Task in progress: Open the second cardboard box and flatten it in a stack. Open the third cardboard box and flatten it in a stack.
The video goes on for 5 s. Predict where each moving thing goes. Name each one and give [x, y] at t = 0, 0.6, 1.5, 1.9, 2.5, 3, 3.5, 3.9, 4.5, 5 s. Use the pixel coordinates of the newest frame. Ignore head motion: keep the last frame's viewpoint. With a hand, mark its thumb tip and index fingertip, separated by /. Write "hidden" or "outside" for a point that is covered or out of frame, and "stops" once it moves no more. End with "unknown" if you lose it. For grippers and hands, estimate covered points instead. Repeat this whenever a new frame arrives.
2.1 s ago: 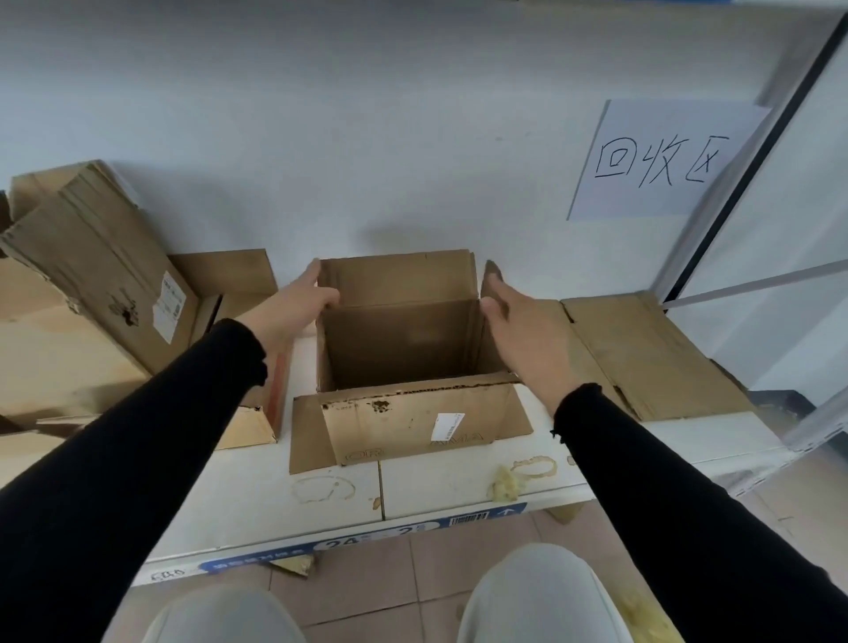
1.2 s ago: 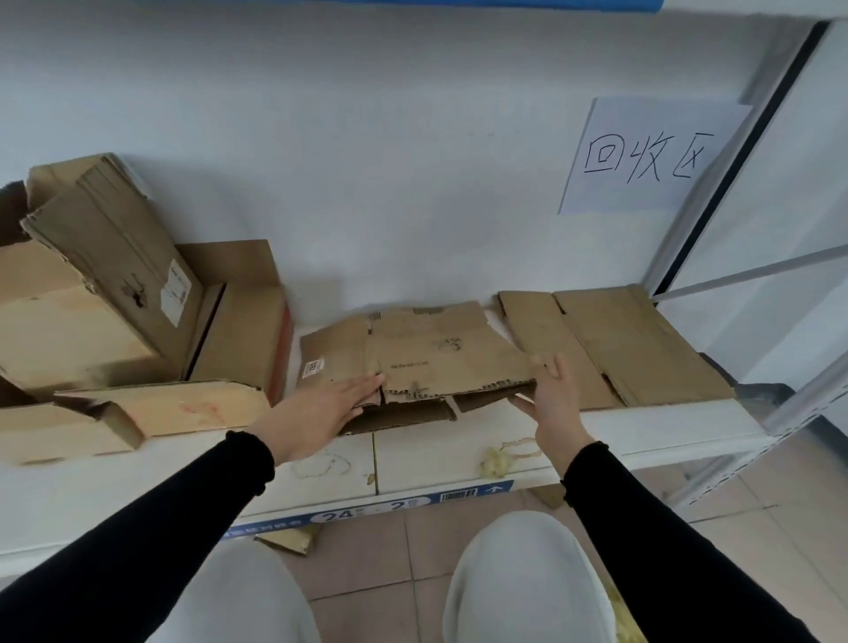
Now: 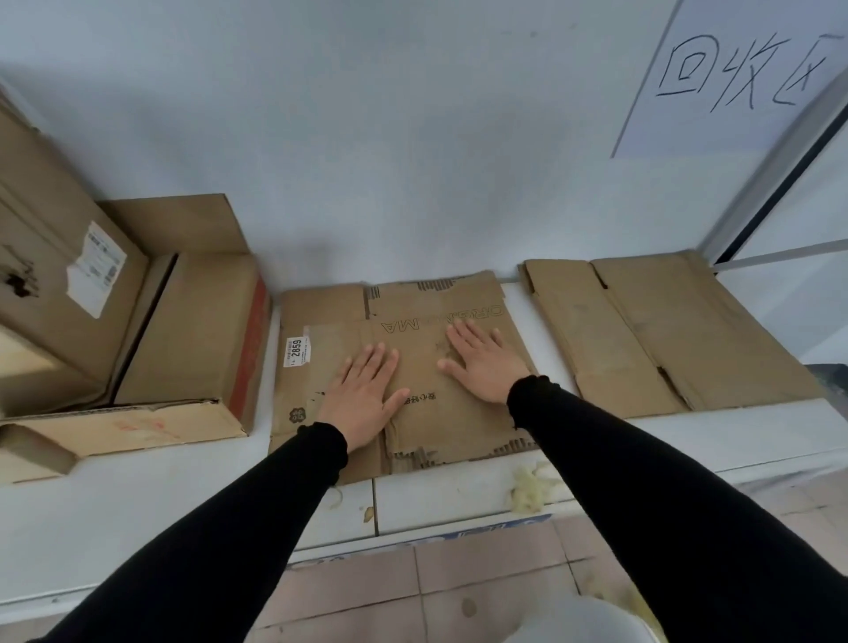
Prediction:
cardboard box with small number sticker: [404, 371] [407, 374] [410, 373] [512, 341] [639, 332] [637, 338] [667, 322] stops
cardboard box with torn shipping label: [53, 272] [53, 272] [53, 272] [53, 272] [53, 272] [53, 272] [53, 272] [53, 272] outside [276, 198]
left hand: [405, 386]/[391, 346] [377, 338]/[363, 312] [325, 397]/[305, 357] [414, 350]/[401, 302] [583, 338]/[559, 306] [568, 341]/[553, 309] [401, 351]/[398, 303] [82, 393]/[64, 318] outside [69, 194]/outside
right hand: [441, 358]/[453, 322] [421, 416]/[428, 358] [501, 395]/[526, 348] [650, 352]/[666, 311] [779, 342]/[776, 325] [754, 352]/[753, 349] [511, 313]/[499, 290] [185, 358]/[180, 322] outside [252, 150]/[276, 126]

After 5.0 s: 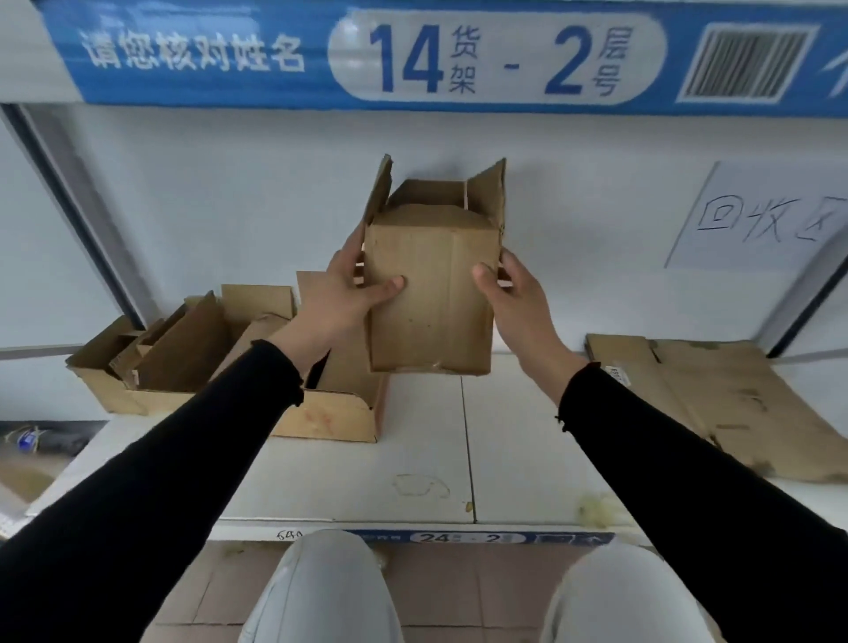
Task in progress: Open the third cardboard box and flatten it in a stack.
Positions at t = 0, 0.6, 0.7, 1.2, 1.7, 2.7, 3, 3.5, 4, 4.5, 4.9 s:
cardboard box with torn shipping label: [432, 278] [514, 390] [510, 395] [510, 398] [500, 403] [500, 403] [498, 400] [573, 368] [539, 375] [537, 370] [534, 364]
strip of clear packing tape: hidden [544, 412] [544, 412] [544, 412] [544, 412] [523, 340] [560, 339] [536, 274] [460, 331] [498, 353] [547, 331]
left hand: [404, 276]/[378, 222] [481, 341]/[423, 338] [475, 343]/[413, 340] [519, 358]/[492, 298] [530, 368]/[500, 323] [533, 371]/[503, 321] [528, 367]/[497, 321] [559, 359]/[490, 262] [490, 408]/[434, 338] [496, 393]/[462, 344] [503, 378]/[472, 324]
right hand: [477, 262]/[478, 249] [558, 338]/[563, 310] [558, 343]/[591, 320] [539, 354]/[546, 323] [539, 366]/[537, 338] [526, 342]/[535, 345] [583, 338]/[573, 334] [542, 265]/[541, 282] [471, 326]/[460, 333] [520, 352]/[514, 350] [581, 339]/[570, 326]

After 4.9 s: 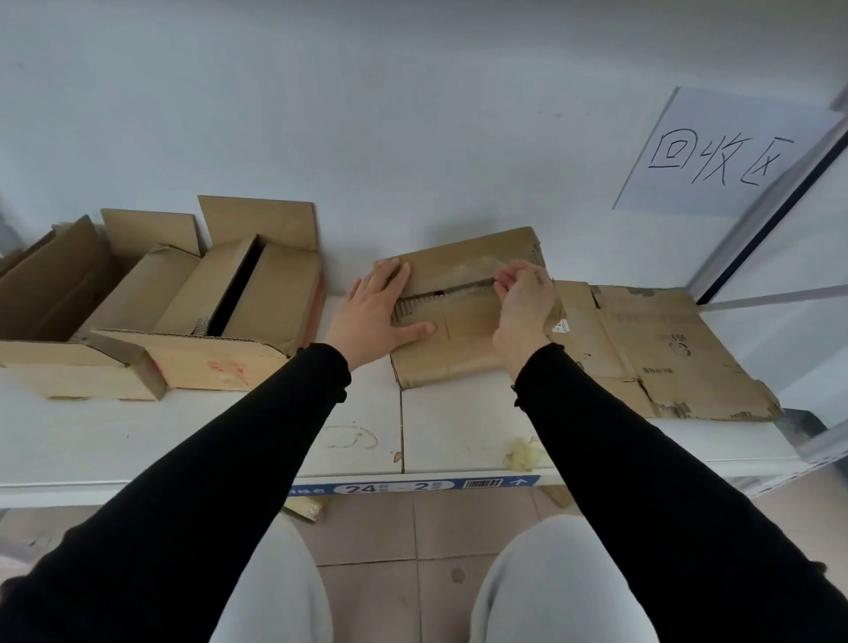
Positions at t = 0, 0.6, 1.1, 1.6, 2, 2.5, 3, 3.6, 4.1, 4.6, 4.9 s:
cardboard box with torn shipping label: [461, 308] [460, 304] [467, 311] [468, 311] [475, 304] [429, 339] [432, 338] [426, 340] [424, 342] [432, 339] [430, 339]
strip of clear packing tape: [484, 272] [456, 267] [477, 272] [492, 268] [502, 254] [459, 290] [463, 285] [454, 293] [450, 288] [500, 283] [500, 284]
left hand: [432, 323]/[402, 263] [453, 329]/[405, 264] [458, 315]/[429, 265] [457, 302]/[422, 263] [468, 288]/[442, 250] [426, 314]/[398, 284] [434, 309]/[403, 289] [436, 312]/[405, 290] [434, 308]/[409, 274] stops
right hand: [517, 281]/[506, 266] [455, 276]/[447, 273] [492, 263]/[480, 265] [503, 271]/[491, 258] [517, 252]/[509, 245] [484, 270]/[473, 249] [486, 264]/[486, 245] [470, 294]/[457, 246] [439, 288]/[451, 288] [519, 273]/[520, 273] [479, 279]/[494, 297]

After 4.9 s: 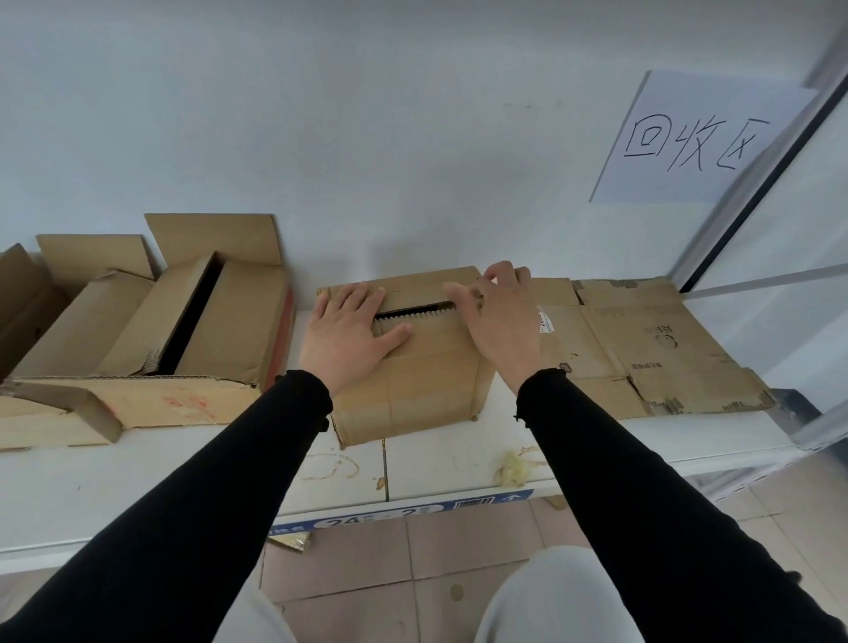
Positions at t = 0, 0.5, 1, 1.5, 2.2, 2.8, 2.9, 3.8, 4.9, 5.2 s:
cardboard box with torn shipping label: [407, 355] [411, 355] [412, 354] [412, 354] [415, 357] [413, 356] [417, 358] [394, 338] [414, 337] [440, 284]
strip of clear packing tape: [477, 292] [490, 290] [503, 302] [528, 325] [513, 462] stops
left hand: [405, 323]/[380, 286] [407, 324]/[382, 286] [407, 325]/[382, 286] [406, 323]/[380, 285] [410, 326]/[381, 288] [412, 325]/[379, 283] [415, 326]/[369, 275] [348, 232]/[331, 233] [324, 294]/[324, 285] [328, 232]/[324, 260]
right hand: [454, 288]/[472, 305] [494, 272]/[496, 296] [521, 293]/[493, 310] [520, 332]/[518, 325] [536, 473]/[512, 443] [533, 381]/[515, 409] [545, 342]/[521, 360] [541, 265]/[464, 293] [572, 270]/[532, 280] [635, 244]/[582, 247]

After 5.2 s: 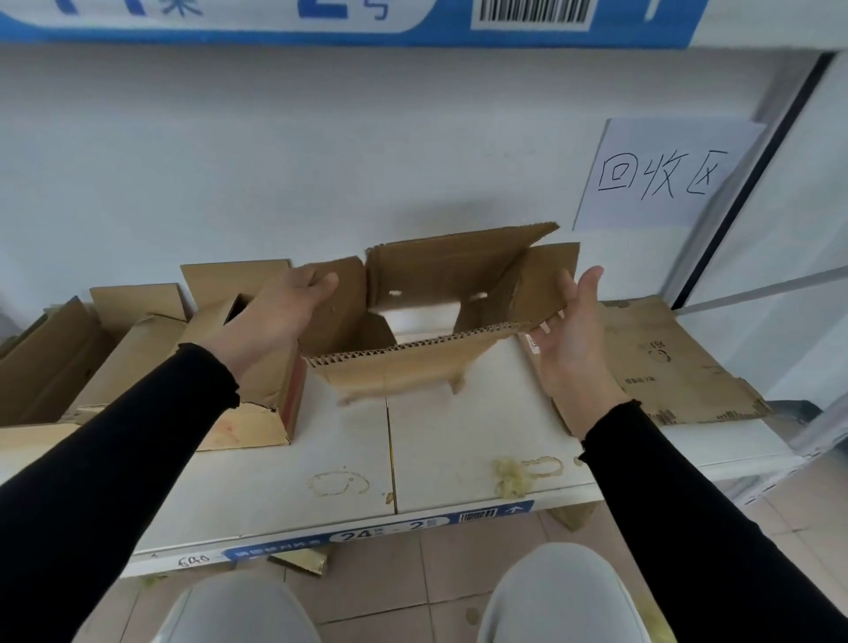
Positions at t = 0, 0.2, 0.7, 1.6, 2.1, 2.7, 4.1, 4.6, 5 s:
cardboard box with torn shipping label: [431, 312] [444, 318] [433, 389] [432, 397] [427, 400] [430, 408] [417, 398] [419, 397] [454, 380]
left hand: [334, 273]/[331, 297] [354, 298]/[368, 287] [386, 442]/[405, 404] [403, 327]/[390, 336] [416, 343]/[398, 340] [413, 388]/[386, 350] [402, 406]/[387, 371] [388, 419]/[347, 383] [375, 380]/[355, 348]
right hand: [592, 269]/[555, 274] [612, 286]/[563, 287] [547, 410]/[552, 414] [462, 408]/[483, 377] [463, 408]/[483, 378] [472, 408]/[485, 381] [462, 376]/[470, 353] [493, 410]/[506, 381] [550, 375]/[551, 345]

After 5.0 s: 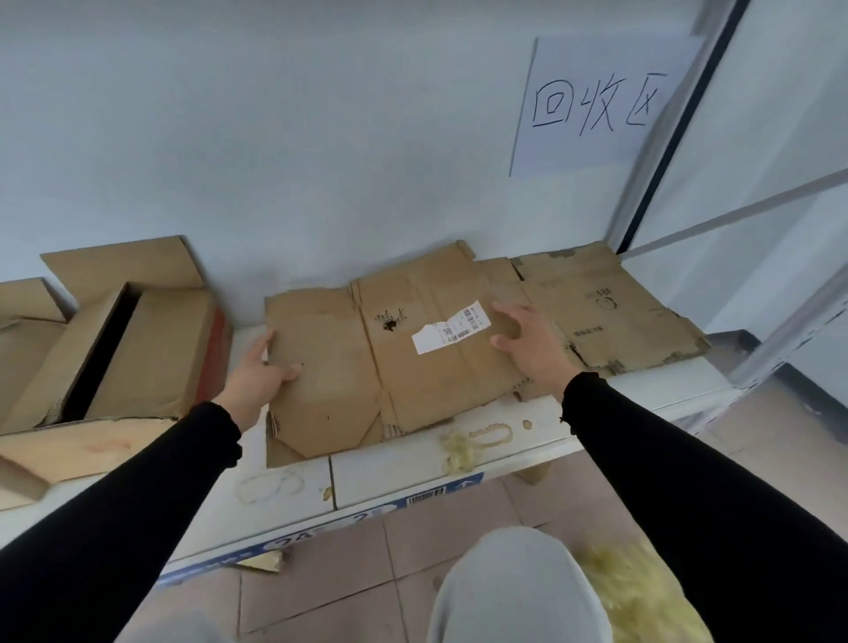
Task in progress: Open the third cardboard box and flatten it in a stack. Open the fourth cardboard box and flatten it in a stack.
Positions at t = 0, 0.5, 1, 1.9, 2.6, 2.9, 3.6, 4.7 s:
cardboard box with torn shipping label: [391, 355] [544, 321] [562, 313] [572, 308] stops
cardboard box with red stripe: [119, 361] [119, 361] [119, 361] [119, 361] [169, 355] [240, 323] [294, 351] [293, 358]
left hand: [300, 366]/[276, 332] [471, 317]/[451, 288] [496, 316]/[477, 295] [324, 354]/[319, 310] [5, 451]/[10, 423] [50, 374]/[72, 350] [133, 328]/outside [272, 328]/[216, 253]
right hand: [493, 338]/[493, 305] [656, 312]/[654, 296] [659, 301]/[658, 291] [416, 316]/[411, 291] [144, 415]/[156, 435] [203, 257]/[227, 281] [266, 332]/[302, 263] [302, 284]/[303, 294]

